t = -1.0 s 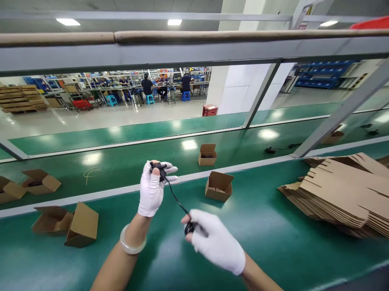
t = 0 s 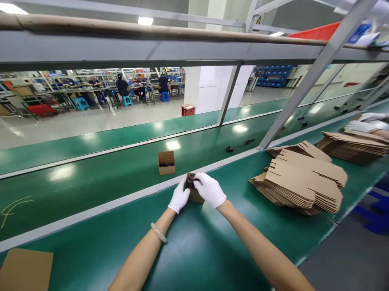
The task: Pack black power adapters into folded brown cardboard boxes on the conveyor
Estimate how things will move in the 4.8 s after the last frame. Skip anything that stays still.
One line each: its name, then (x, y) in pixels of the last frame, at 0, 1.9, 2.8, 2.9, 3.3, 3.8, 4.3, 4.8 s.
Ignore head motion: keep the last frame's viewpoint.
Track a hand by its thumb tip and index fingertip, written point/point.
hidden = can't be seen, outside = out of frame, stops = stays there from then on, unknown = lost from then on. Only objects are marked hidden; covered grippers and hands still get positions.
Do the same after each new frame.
black power adapter with cord: (191, 179) (162, 163) (143, 170) stops
small open brown cardboard box: (194, 190) (161, 164) (142, 170) stops
brown cardboard box blank: hidden hidden (232, 234) (227, 233) (204, 242) (202, 249) (179, 240) (143, 253)
bunch of flat cardboard box blanks: (303, 175) (294, 185) (278, 222) (277, 220) (268, 225) stops
left hand: (189, 187)/(189, 176) (155, 160)/(154, 160) (214, 209)/(212, 213) (208, 205)/(206, 208) (184, 208)/(181, 206) (188, 217)/(185, 218) (166, 202)/(167, 203) (133, 210)/(144, 213)
right hand: (196, 180)/(192, 179) (271, 164)/(275, 161) (236, 200)/(233, 202) (234, 200)/(229, 198) (215, 203)/(213, 203) (207, 215)/(206, 207) (188, 223)/(185, 204) (139, 237)/(151, 232)

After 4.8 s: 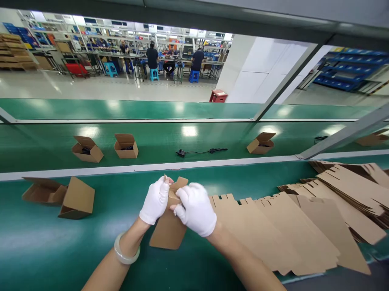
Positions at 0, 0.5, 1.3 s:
left hand: (166, 179)/(173, 184) (177, 214)/(174, 204) (174, 220)/(173, 211)
right hand: (170, 203)/(179, 202) (197, 192)/(188, 184) (175, 206)/(171, 208)

